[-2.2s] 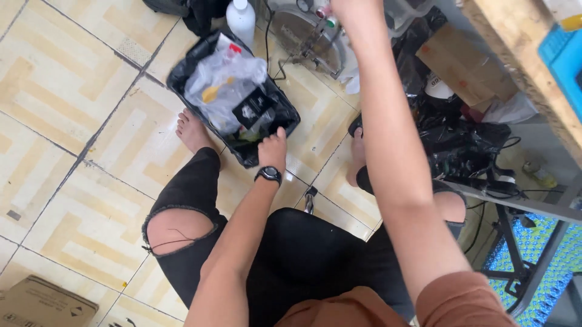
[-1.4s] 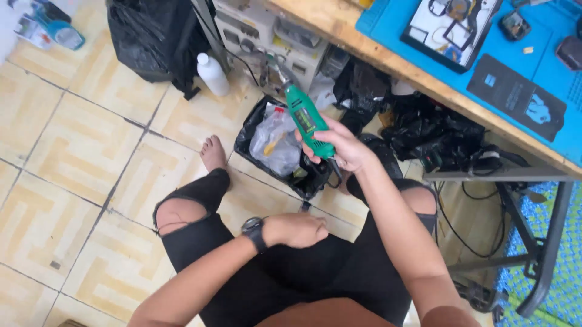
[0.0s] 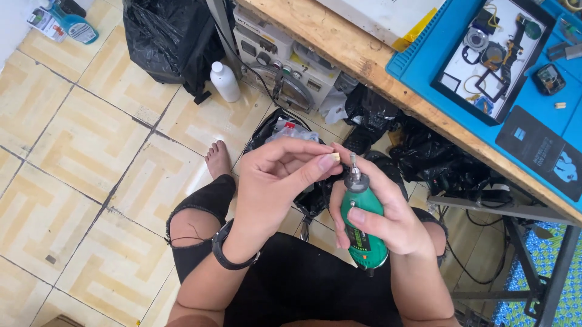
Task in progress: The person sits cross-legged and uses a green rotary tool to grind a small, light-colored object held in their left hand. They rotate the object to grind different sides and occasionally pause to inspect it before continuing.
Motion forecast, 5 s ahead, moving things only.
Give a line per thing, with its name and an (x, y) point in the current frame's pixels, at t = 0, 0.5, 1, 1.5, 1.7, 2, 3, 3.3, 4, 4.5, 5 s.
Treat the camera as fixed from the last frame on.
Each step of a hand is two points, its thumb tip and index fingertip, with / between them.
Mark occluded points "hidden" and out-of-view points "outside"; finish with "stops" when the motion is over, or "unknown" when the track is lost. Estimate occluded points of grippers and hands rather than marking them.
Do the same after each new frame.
green rotary tool: (363, 221) (398, 246) (448, 272) (427, 261) (424, 261) (420, 254) stops
small cream-colored piece: (336, 157) (372, 176) (424, 199) (413, 195) (408, 196) (402, 190) stops
left hand: (329, 164)/(329, 152) (369, 179)/(369, 167) (416, 202)/(419, 192) (404, 202)/(404, 191) (397, 203)/(398, 192) (393, 195)/(394, 185) (393, 195)/(394, 185) (394, 195)/(394, 182) (395, 194)/(395, 183) (395, 194)/(396, 181) (396, 198)/(397, 186)
right hand: (350, 211)/(336, 148) (383, 229)/(375, 165) (435, 263)/(423, 194) (414, 255)/(402, 186) (409, 256)/(393, 186) (403, 248)/(388, 182) (398, 244)/(397, 180) (401, 242)/(400, 182) (400, 244)/(392, 182) stops

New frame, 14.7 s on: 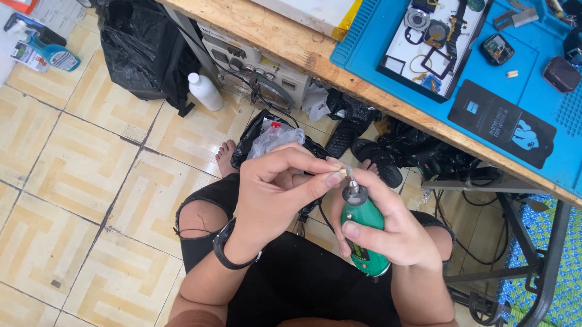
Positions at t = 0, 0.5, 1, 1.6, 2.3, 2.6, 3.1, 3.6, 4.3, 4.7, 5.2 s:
right hand: (346, 227)/(332, 171) (347, 226)/(337, 170) (350, 224)/(338, 166) (351, 227)/(338, 153) (348, 232)/(332, 162) (345, 231)/(329, 162) (346, 231)/(328, 163) (346, 231)/(331, 166) (344, 231)/(328, 168) stops

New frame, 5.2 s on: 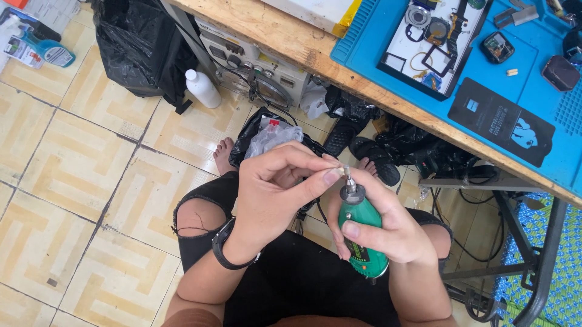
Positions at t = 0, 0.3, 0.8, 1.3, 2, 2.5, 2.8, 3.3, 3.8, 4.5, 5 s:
green rotary tool: (361, 229) (362, 228) (363, 229) (362, 229) (375, 229) (370, 229) (372, 232) (372, 231) (373, 233) (363, 231) (360, 229)
small cream-colored piece: (340, 171) (341, 169) (342, 169) (340, 168) (316, 164) (311, 164) (312, 169) (312, 168) (321, 172) (339, 169) (339, 169)
left hand: (334, 176)/(333, 168) (336, 176)/(333, 165) (335, 176)/(334, 165) (333, 175)/(332, 164) (312, 166)/(306, 163) (308, 166)/(304, 161) (307, 172)/(301, 166) (308, 171)/(302, 165) (316, 174)/(313, 168) (331, 175)/(330, 165) (331, 174)/(332, 164)

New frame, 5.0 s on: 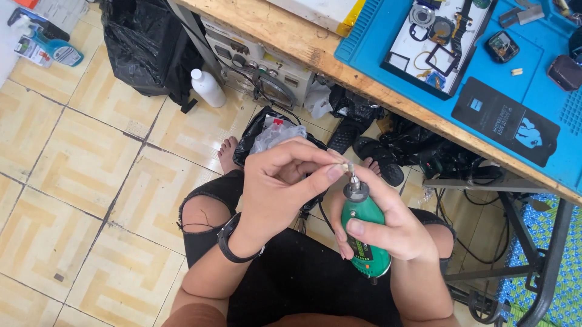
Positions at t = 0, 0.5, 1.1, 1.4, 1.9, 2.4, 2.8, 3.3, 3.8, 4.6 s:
green rotary tool: (366, 227) (360, 224) (362, 185) (363, 185) (364, 201) (369, 202) (373, 220) (372, 221) (363, 224) (363, 228)
small cream-colored piece: (345, 167) (327, 152) (320, 136) (316, 128) (311, 116) (322, 129) (332, 141) (341, 154) (334, 160) (344, 166)
left hand: (337, 172)/(338, 162) (322, 155)/(323, 138) (345, 206)/(348, 198) (357, 287)/(375, 273) (308, 119)/(314, 111) (323, 132)/(326, 121) (331, 150)/(338, 122) (336, 161)/(337, 149) (329, 163)/(331, 153) (336, 168)/(337, 161)
right hand: (350, 224)/(336, 159) (339, 229)/(335, 150) (340, 184)/(396, 116) (337, 178)/(394, 111) (339, 189)/(349, 140) (345, 187)/(352, 138) (359, 207)/(350, 131) (356, 211)/(342, 147) (346, 219)/(335, 155) (344, 220)/(328, 153)

